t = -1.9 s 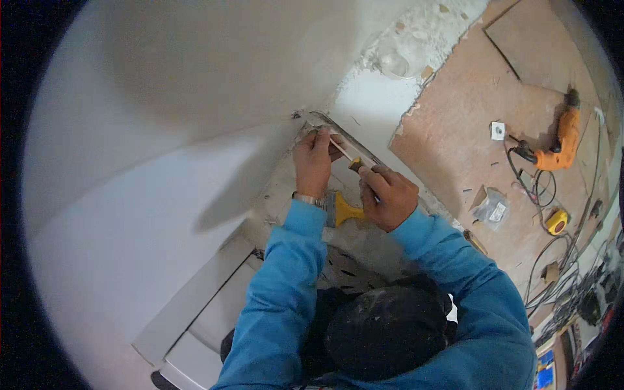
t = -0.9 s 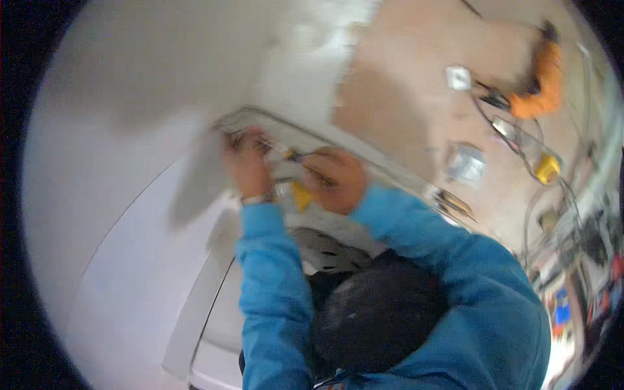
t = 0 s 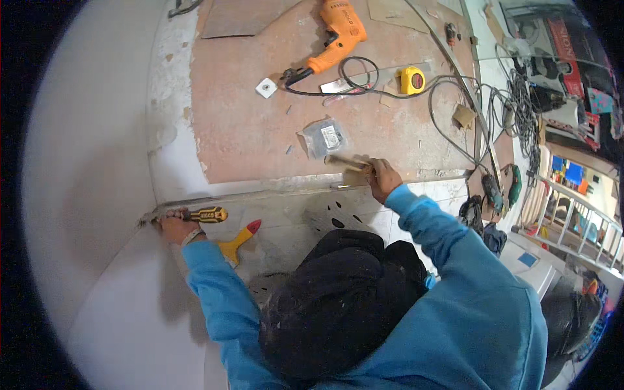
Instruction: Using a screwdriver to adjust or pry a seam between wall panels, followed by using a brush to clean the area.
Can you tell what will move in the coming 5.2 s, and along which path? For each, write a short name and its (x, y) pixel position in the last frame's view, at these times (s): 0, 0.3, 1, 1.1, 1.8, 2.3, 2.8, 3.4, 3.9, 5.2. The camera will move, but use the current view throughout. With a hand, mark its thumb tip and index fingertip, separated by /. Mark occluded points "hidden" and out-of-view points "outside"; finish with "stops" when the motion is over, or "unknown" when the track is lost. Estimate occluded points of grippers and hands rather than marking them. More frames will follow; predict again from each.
black and yellow screwdriver: (200, 215) (211, 198) (214, 197) (218, 190) (211, 195) (201, 203) (202, 207) (198, 210) (193, 210) (188, 217)
orange-handled screwdriver: (349, 164) (270, 198) (238, 232) (255, 216) (269, 186) (286, 149) stops
left hand: (184, 213)/(182, 213) (161, 205)/(161, 198) (170, 206)/(161, 201) (175, 198)/(167, 194) (164, 210)/(156, 203) (165, 205)/(165, 200) (165, 207)/(157, 203) (168, 203)/(158, 202) (162, 212)/(152, 207) (160, 213)/(156, 207)
right hand: (369, 177)/(366, 162) (277, 204)/(274, 207) (241, 217)/(237, 227) (247, 204)/(240, 214) (262, 179)/(260, 186) (213, 208)/(201, 200) (206, 195)/(205, 209) (208, 198)/(207, 204) (211, 211)/(204, 198) (202, 220)/(195, 215)

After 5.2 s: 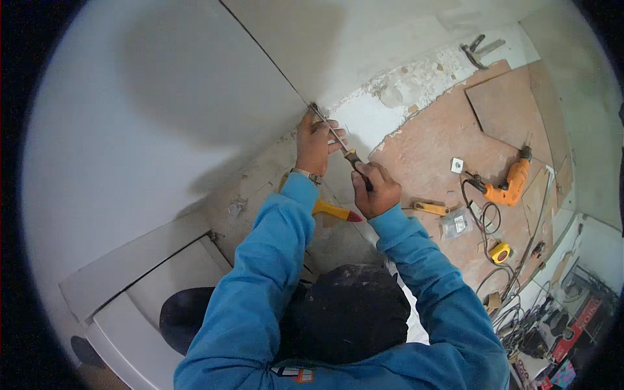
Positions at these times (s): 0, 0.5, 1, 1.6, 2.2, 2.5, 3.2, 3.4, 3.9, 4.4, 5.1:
left hand: (328, 122)/(327, 113) (325, 118)/(330, 122) (311, 109)/(324, 106) (313, 109)/(324, 111) (318, 118)/(329, 119) (318, 121)/(321, 118) (318, 121)/(323, 123) (319, 120)/(324, 125) (319, 121)/(318, 126) (321, 121)/(323, 124) (323, 119)/(327, 125)
right hand: (358, 174)/(361, 166) (368, 168)/(356, 167) (357, 177)/(357, 164) (357, 180)/(356, 170) (366, 169)/(363, 160) (358, 174)/(357, 164) (352, 178)/(356, 164) (354, 181)/(352, 170) (365, 162)/(353, 158) (351, 183)/(348, 176) (351, 180)/(350, 172)

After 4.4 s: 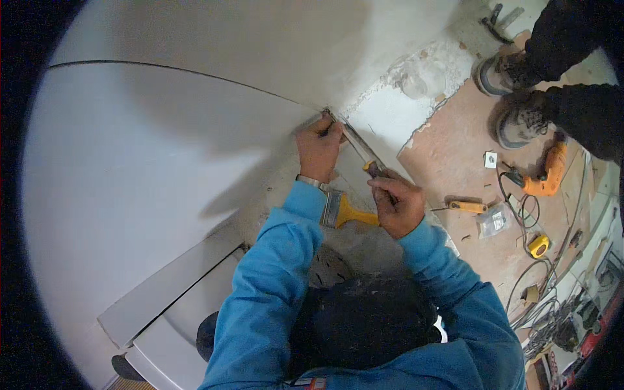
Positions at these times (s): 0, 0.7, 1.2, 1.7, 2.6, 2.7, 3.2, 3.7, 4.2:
black and yellow screwdriver: (372, 170) (373, 171) (379, 168) (380, 152) (375, 162) (406, 155) (392, 161) (392, 161) (385, 169)
left hand: (338, 124)/(341, 127) (339, 123)/(345, 129) (347, 118)/(348, 121) (355, 121)/(348, 116) (357, 122)/(352, 120) (372, 117)/(365, 113) (367, 115)/(365, 119) (371, 119)/(366, 118) (359, 118)/(356, 117)
right hand: (376, 192)/(372, 185) (376, 189)/(374, 180) (392, 170)/(377, 167) (379, 173)/(381, 159) (382, 175)/(389, 161) (392, 180)/(398, 171) (384, 189)/(395, 165) (395, 184)/(404, 166) (389, 184)/(394, 171)

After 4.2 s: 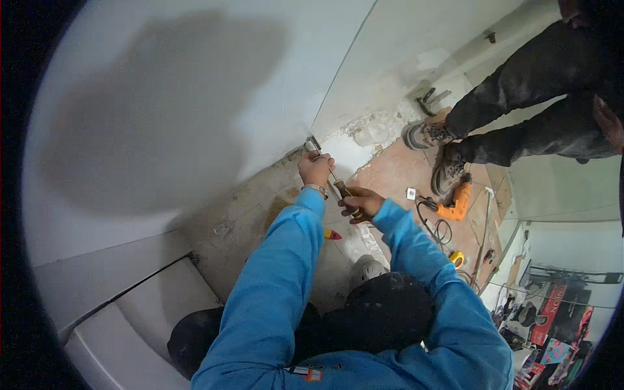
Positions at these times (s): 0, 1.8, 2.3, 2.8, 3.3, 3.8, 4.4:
left hand: (325, 152)/(322, 151) (313, 140)/(315, 146) stops

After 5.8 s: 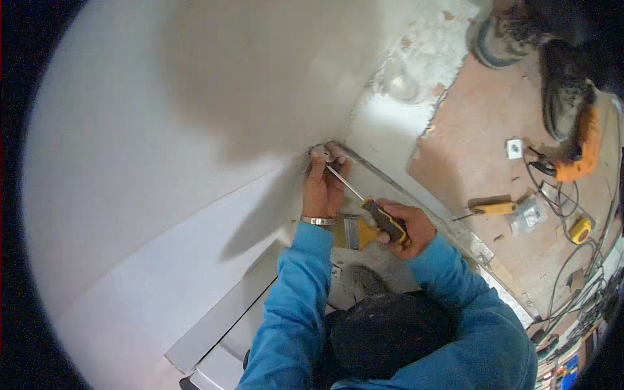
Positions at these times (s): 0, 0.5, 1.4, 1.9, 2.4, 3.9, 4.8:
black and yellow screwdriver: (375, 211) (400, 225) (364, 252) (384, 218) (381, 194) (384, 190) (392, 199)
left hand: (316, 156)/(327, 150) (337, 170)/(352, 170) (330, 219)/(344, 222) (338, 171)/(340, 162) (344, 148)/(336, 139) (323, 139)/(335, 135) (326, 149)/(340, 147)
right hand: (387, 213)/(374, 207) (406, 232)/(399, 220) (341, 151)/(345, 144) (384, 238)/(383, 208) (392, 212)/(392, 190) (391, 199)/(390, 187) (405, 199)/(397, 195)

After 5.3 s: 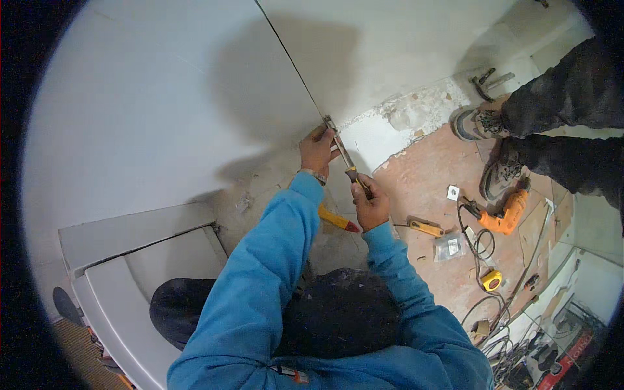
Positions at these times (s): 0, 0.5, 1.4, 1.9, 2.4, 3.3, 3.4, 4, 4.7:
left hand: (331, 131)/(332, 128) (332, 129)/(333, 126) (332, 123)/(334, 125) (334, 123)/(336, 125) (328, 119)/(336, 122) stops

